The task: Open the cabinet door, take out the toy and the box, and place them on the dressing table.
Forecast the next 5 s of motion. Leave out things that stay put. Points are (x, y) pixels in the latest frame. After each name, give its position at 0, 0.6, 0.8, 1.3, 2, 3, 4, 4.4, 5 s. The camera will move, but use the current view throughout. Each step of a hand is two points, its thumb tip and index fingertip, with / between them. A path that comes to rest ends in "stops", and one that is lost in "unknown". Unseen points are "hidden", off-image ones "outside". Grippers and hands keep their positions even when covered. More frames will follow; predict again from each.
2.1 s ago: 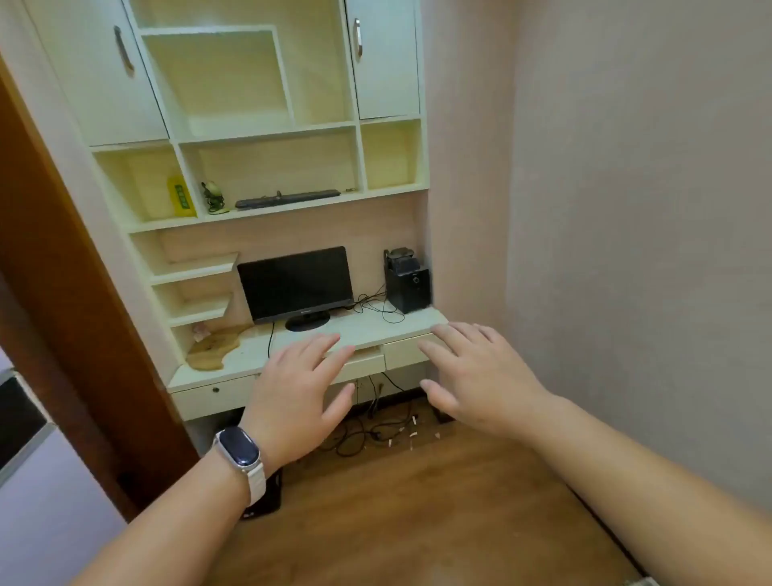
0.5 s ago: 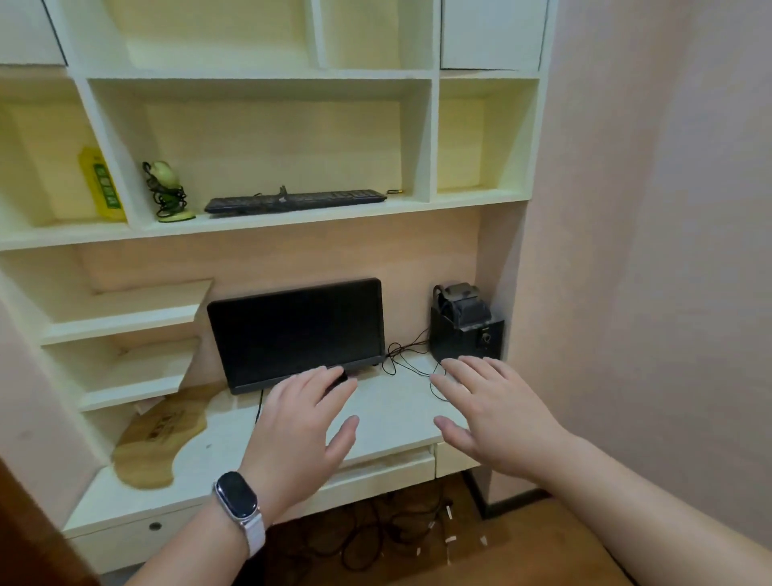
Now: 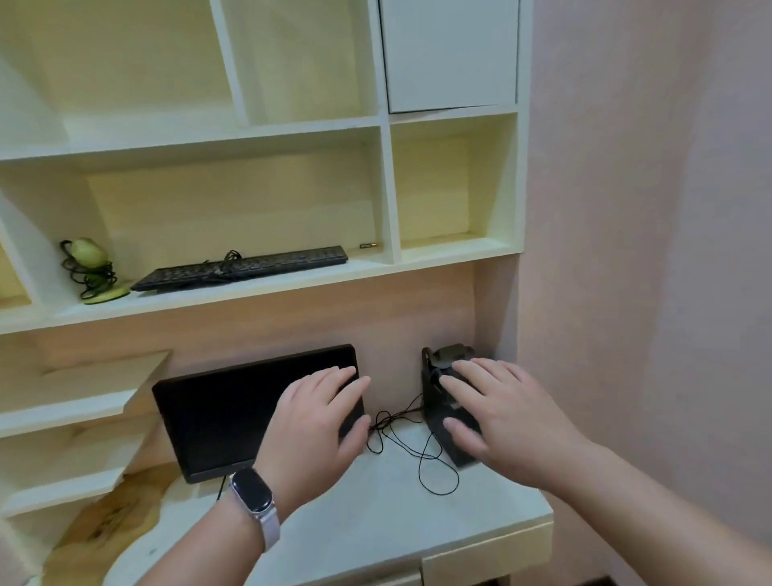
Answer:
cabinet door with metal handle: (449, 52) (449, 52) (449, 52) (449, 52) outside outside outside outside outside
left hand: (362, 419)/(361, 384) (365, 241)/(366, 221) (365, 193)/(367, 172) (383, 142)/(385, 118) (387, 160)/(383, 128) (419, 155)/(422, 126) (420, 151)/(421, 130) (421, 154)/(425, 128) (448, 115)/(416, 123)
right hand: (452, 421)/(452, 386) (419, 256)/(425, 235) (403, 210)/(410, 187) (396, 110)/(393, 80) (393, 111)/(386, 88) (451, 84)/(464, 54) (563, 89)/(576, 75) (451, 81)/(456, 68) (418, 103)/(425, 97)

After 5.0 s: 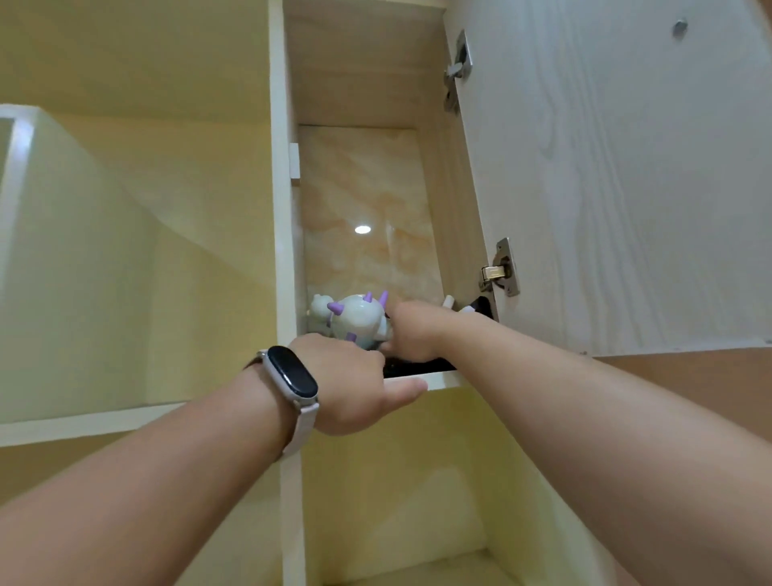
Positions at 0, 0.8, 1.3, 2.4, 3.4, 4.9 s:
white and purple toy bubble gun: (361, 320) (386, 243) (445, 240) hidden hidden hidden
light blue box: (351, 367) (377, 363) (345, 356) outside hidden hidden
left hand: (421, 380)/(364, 388) (380, 372)/(374, 361) (329, 382)/(324, 356) outside unknown
right hand: (377, 347)/(389, 336) (392, 275)/(402, 277) (429, 295)/(425, 299) unknown

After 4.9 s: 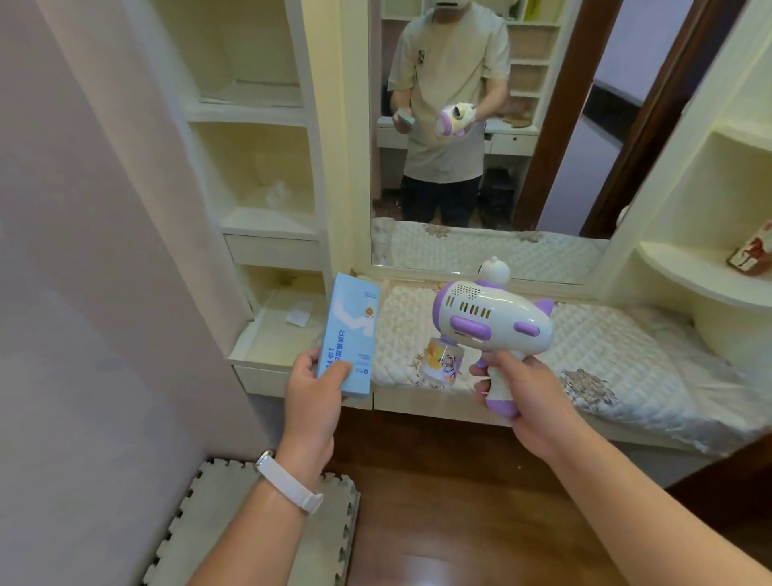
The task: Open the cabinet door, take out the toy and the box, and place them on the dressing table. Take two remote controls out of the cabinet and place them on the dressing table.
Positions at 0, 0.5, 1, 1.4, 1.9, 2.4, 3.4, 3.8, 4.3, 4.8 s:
white and purple toy bubble gun: (491, 321) (476, 270) (455, 275) (437, 277) (418, 285) (423, 284) (425, 289) (425, 289) hidden hidden
light blue box: (350, 333) (387, 286) (386, 286) (375, 290) (376, 299) (379, 292) (377, 297) (377, 297) hidden hidden
left hand: (346, 364)/(338, 351) (388, 297)/(381, 294) (388, 295)/(385, 291) (376, 296)/(371, 295) (373, 304)/(366, 300) (374, 301)/(367, 294) (389, 337)/(364, 330) (398, 547)/(361, 549) outside unknown
right hand: (481, 361)/(479, 353) (476, 290)/(473, 290) (458, 288)/(456, 291) (441, 291)/(437, 291) (422, 299)/(418, 298) (432, 294)/(432, 298) (424, 310)/(408, 303) (412, 453)/(379, 444) outside unknown

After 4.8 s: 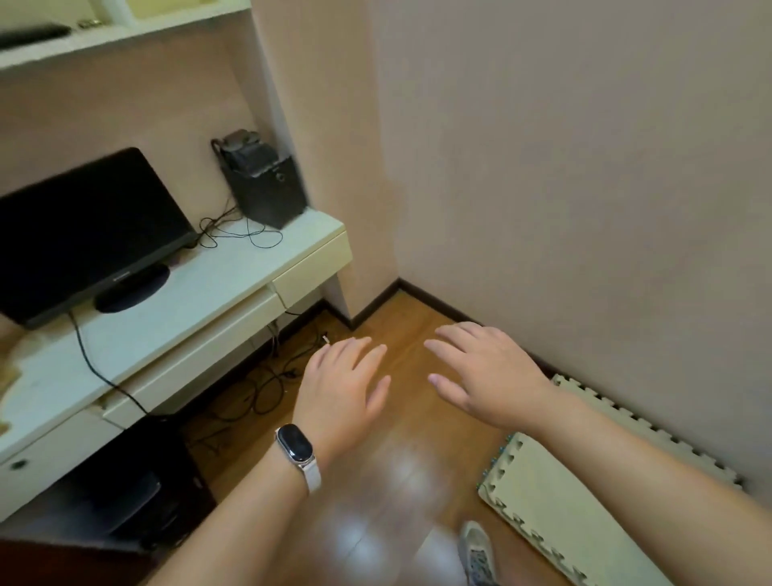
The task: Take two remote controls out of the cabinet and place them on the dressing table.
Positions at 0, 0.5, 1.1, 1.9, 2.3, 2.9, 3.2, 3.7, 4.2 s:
left hand: (383, 379)/(377, 354) (334, 288)/(324, 272) (237, 220)/(235, 210) (188, 80)/(180, 66) outside outside outside outside outside
right hand: (432, 378)/(434, 349) (370, 271)/(363, 255) (258, 200)/(259, 190) (213, 62)/(211, 50) outside outside outside outside outside

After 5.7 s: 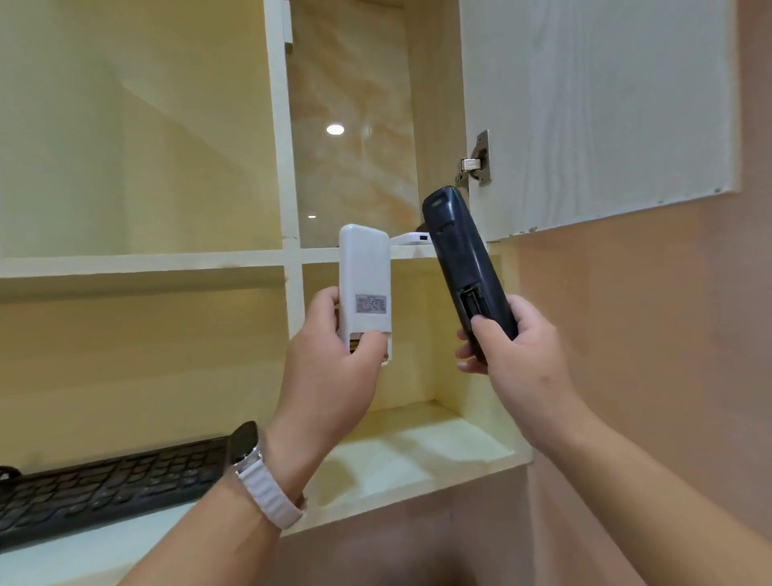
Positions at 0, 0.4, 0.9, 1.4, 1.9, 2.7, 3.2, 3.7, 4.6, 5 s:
white remote control: (365, 292) (399, 406) outside hidden hidden hidden hidden hidden hidden hidden
black remote control: (469, 274) (532, 400) outside hidden hidden hidden hidden hidden hidden hidden
left hand: (375, 327)/(375, 303) (414, 442)/(405, 411) outside unknown
right hand: (480, 322)/(467, 315) (531, 465)/(512, 448) outside unknown

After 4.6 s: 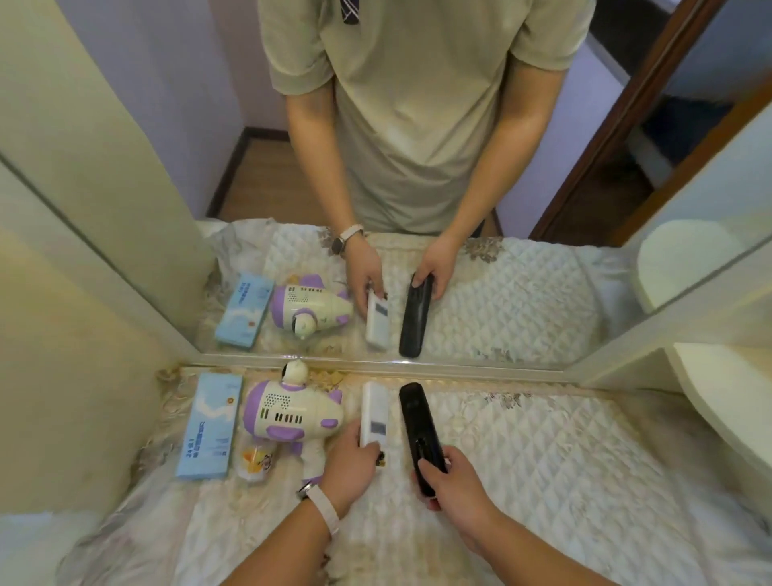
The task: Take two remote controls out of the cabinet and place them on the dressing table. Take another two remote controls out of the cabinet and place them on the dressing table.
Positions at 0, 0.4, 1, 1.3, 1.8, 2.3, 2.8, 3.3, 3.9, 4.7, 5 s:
left hand: (374, 445)/(381, 422) (373, 453)/(363, 418) (399, 479)/(381, 442) (389, 553)/(363, 518) outside unknown
right hand: (422, 462)/(423, 454) (415, 459)/(416, 455) (432, 465)/(424, 436) (435, 514)/(425, 487) outside unknown

